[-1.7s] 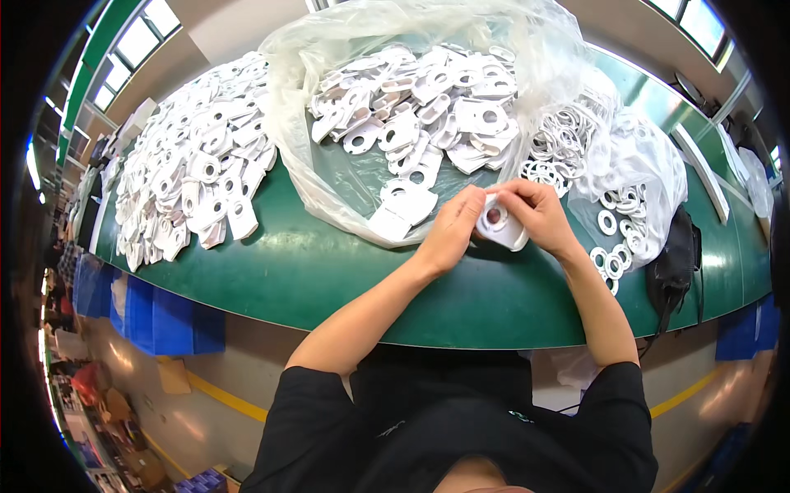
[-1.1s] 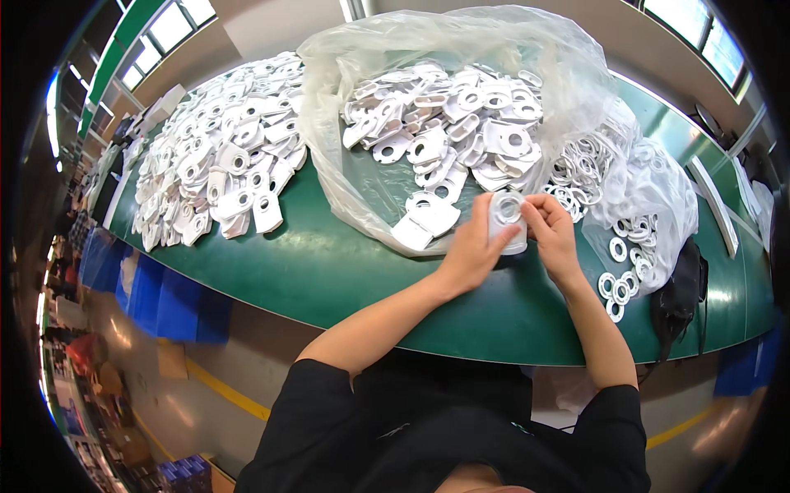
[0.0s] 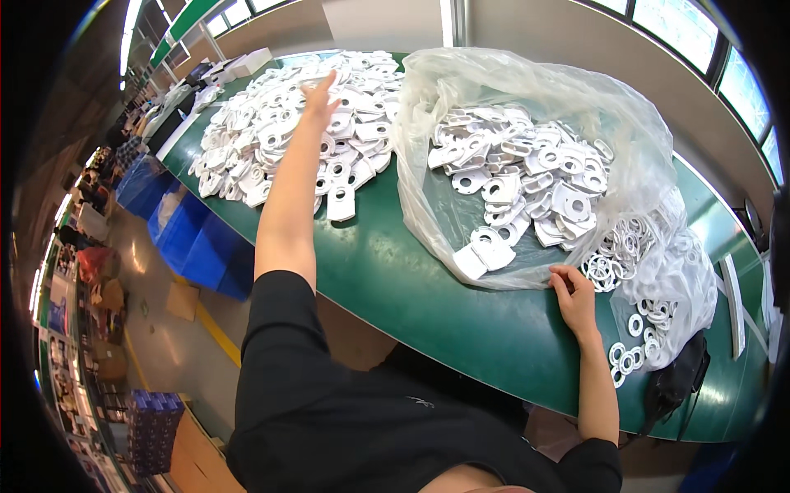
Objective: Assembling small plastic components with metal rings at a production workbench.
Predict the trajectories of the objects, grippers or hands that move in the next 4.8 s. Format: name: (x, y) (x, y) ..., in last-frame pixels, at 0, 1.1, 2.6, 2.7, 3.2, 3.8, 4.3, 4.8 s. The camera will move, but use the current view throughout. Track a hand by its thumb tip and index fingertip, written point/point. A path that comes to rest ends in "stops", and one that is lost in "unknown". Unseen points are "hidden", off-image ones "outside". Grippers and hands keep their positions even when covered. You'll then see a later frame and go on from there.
large clear plastic bag of white plates: (525, 166) (545, 168) (522, 168) (522, 168) (528, 179) (536, 203) stops
left hand: (333, 73)/(303, 87) (481, 54)/(490, 61) (521, 102)/(519, 103) (528, 111)/(519, 108) (548, 122)/(534, 132) (515, 217)/(516, 171) (485, 272)/(502, 252) (504, 223)/(494, 221)

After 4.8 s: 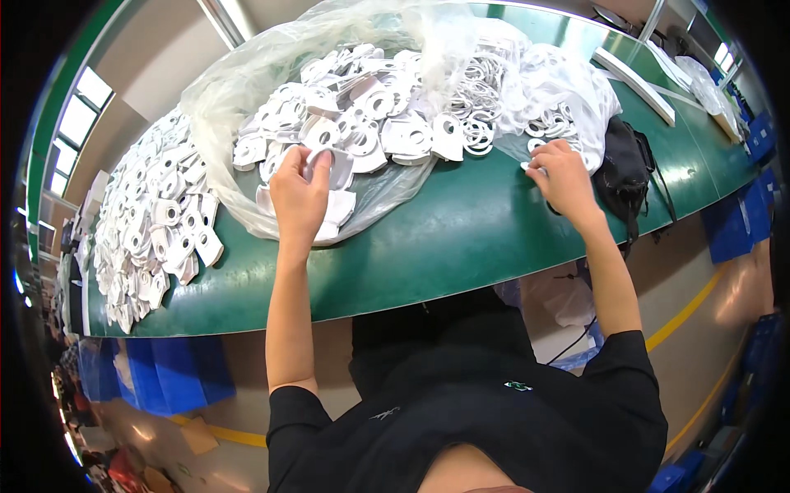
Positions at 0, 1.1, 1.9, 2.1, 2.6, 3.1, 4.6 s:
white plastic plate with hole: (326, 168) (429, 195) (419, 183) (419, 182) (423, 178) (418, 175) (426, 201)
white plastic plate with hole: (447, 137) (435, 90) (346, 181) stops
wide white washer: (533, 168) (430, 181) (417, 168) (417, 168) (422, 165) (417, 162) hidden
thin white ring: hidden hidden (479, 112) (492, 90) (503, 116) (415, 156) (431, 188)
left hand: (327, 156)/(321, 162) (434, 185)/(442, 178) (407, 162)/(428, 162) (419, 173)/(427, 164) (428, 187)/(427, 161) (426, 187)/(421, 152) (415, 179)/(420, 192)
right hand: (533, 172)/(537, 166) (427, 124)/(437, 78) (479, 111)/(484, 105) (486, 94)/(490, 92) (491, 104)/(485, 102) (427, 144)/(425, 145) (423, 168)/(426, 169)

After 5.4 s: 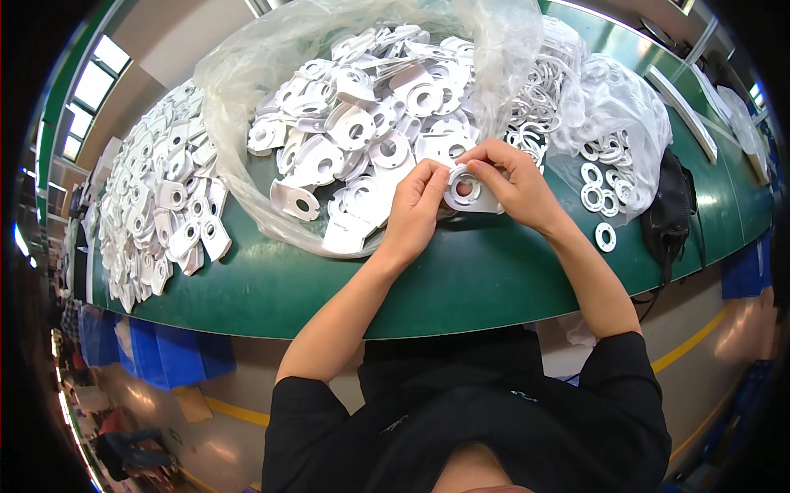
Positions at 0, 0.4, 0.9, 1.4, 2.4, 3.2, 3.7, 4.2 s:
white plastic plate with hole: hidden hidden hidden hidden (328, 171) (466, 208) (479, 213) (477, 215)
thin white ring: (464, 189) (469, 200) (481, 170) (472, 161) hidden hidden hidden hidden
left hand: (439, 166)/(457, 177) (457, 179)/(447, 188) (483, 198)/(462, 179) (461, 184)/(454, 157) (345, 178)/(315, 138) (461, 187)/(490, 205) (472, 203)/(500, 217) (473, 204)/(501, 220)
right hand: (473, 165)/(464, 163) (471, 176)/(470, 178) (476, 160)/(483, 155) (485, 156)/(479, 162) (597, 239)/(597, 206) (599, 105)/(600, 95) (587, 116)/(589, 115) (617, 184)/(631, 159)

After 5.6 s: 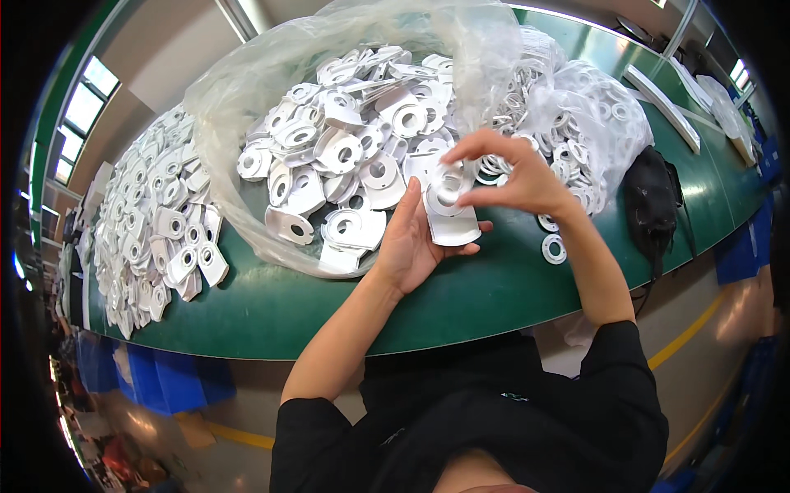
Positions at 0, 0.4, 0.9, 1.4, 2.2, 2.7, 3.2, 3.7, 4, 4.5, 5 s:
large clear plastic bag of white plates: (352, 136) (352, 136) (340, 122) (335, 135) stops
white plastic plate with hole: (451, 212) (439, 210) (458, 165) (434, 201) (422, 191) (429, 191) (430, 186) (396, 180) (413, 180) (445, 194) (447, 205)
wide white washer: (451, 184) (437, 197) (454, 154) (428, 185) (420, 179) (425, 176) (426, 172) (391, 167) (410, 168) (443, 179) hidden
thin white ring: hidden hidden hidden hidden hidden hidden (522, 104) (442, 182) (460, 201) (443, 177) (449, 187)
left hand: (417, 180)/(464, 184) (437, 193)/(444, 186) (459, 155)/(460, 150) (413, 171)/(446, 178) (403, 177)/(430, 175) (418, 174)/(434, 171) (435, 187)/(433, 167) (420, 180)/(397, 165) (441, 192)/(416, 167) (442, 208)/(444, 169) (451, 202)/(450, 181)
right hand: (469, 195)/(457, 159) (460, 88)/(471, 71) (424, 37)/(443, 49) (434, 183)/(436, 172) (460, 157)/(457, 151) (503, 126)/(509, 120) (519, 104)/(513, 100) (446, 192)/(443, 187) (462, 180)/(460, 180) (457, 165)/(458, 164) (452, 164)/(448, 164)

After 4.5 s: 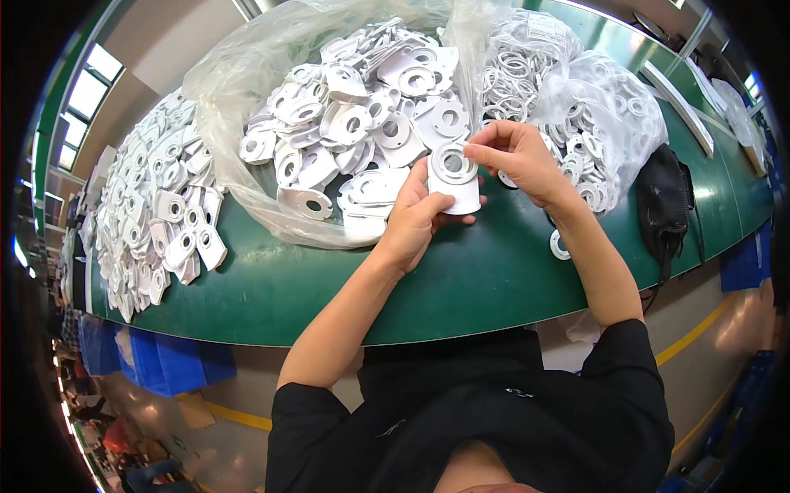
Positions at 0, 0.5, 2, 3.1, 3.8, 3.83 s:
white plastic plate with hole: (454, 180) (456, 191) (458, 200) (243, 96) hidden hidden
thin white ring: (453, 161) (459, 173) (446, 198) hidden hidden hidden
left hand: (451, 194)/(455, 154) (460, 189)/(460, 167) (432, 170)/(428, 193) (282, 100)/(278, 101) (364, 145)/(354, 130) (366, 146)/(355, 132)
right hand: (469, 150)/(469, 149) (463, 149)/(459, 149) (456, 174)/(456, 173) (471, 152)/(465, 148) (520, 156)/(523, 140) (516, 161)/(520, 143)

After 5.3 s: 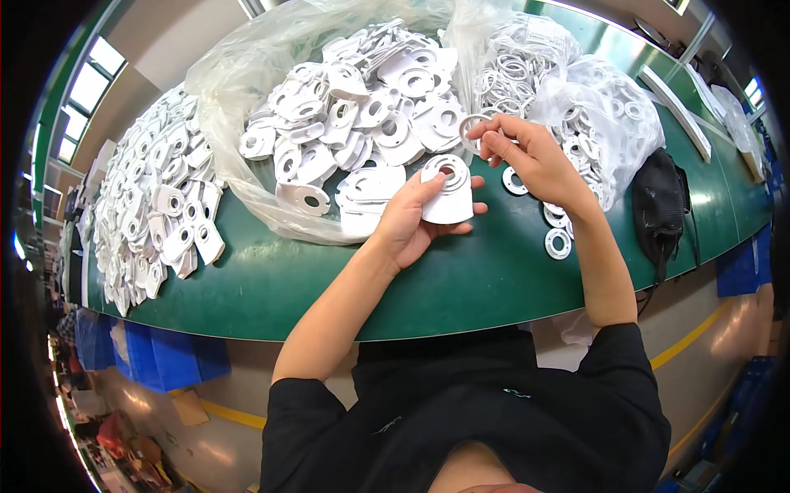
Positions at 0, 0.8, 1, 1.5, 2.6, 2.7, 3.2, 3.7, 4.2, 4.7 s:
white plastic plate with hole: (447, 189) (430, 184) (389, 162) (453, 185) (456, 210) (458, 212) (453, 183) (454, 196) (444, 154) (441, 164)
wide white washer: (446, 173) (426, 171) (385, 153) (452, 169) hidden hidden hidden hidden hidden hidden
thin white ring: (478, 133) (478, 186) (452, 159) (457, 158) (460, 194) (462, 197) (444, 182) (442, 192) (443, 138) (445, 146)
left hand: (442, 169)/(459, 165) (456, 180)/(445, 165) (434, 162)/(410, 145) (456, 200)/(454, 160) (446, 181)/(443, 187) (443, 179)/(440, 189) (428, 161)/(441, 170) (430, 168)/(421, 190) (449, 175)/(435, 165) (437, 181)/(431, 173)
right hand: (485, 146)/(475, 140) (463, 180)/(470, 183) (474, 141)/(467, 111) (467, 142)/(462, 138) (458, 171)/(457, 172) (455, 173)/(455, 172) (459, 152)/(449, 156) (452, 173)/(448, 172) (463, 142)/(453, 148) (457, 154)/(456, 156)

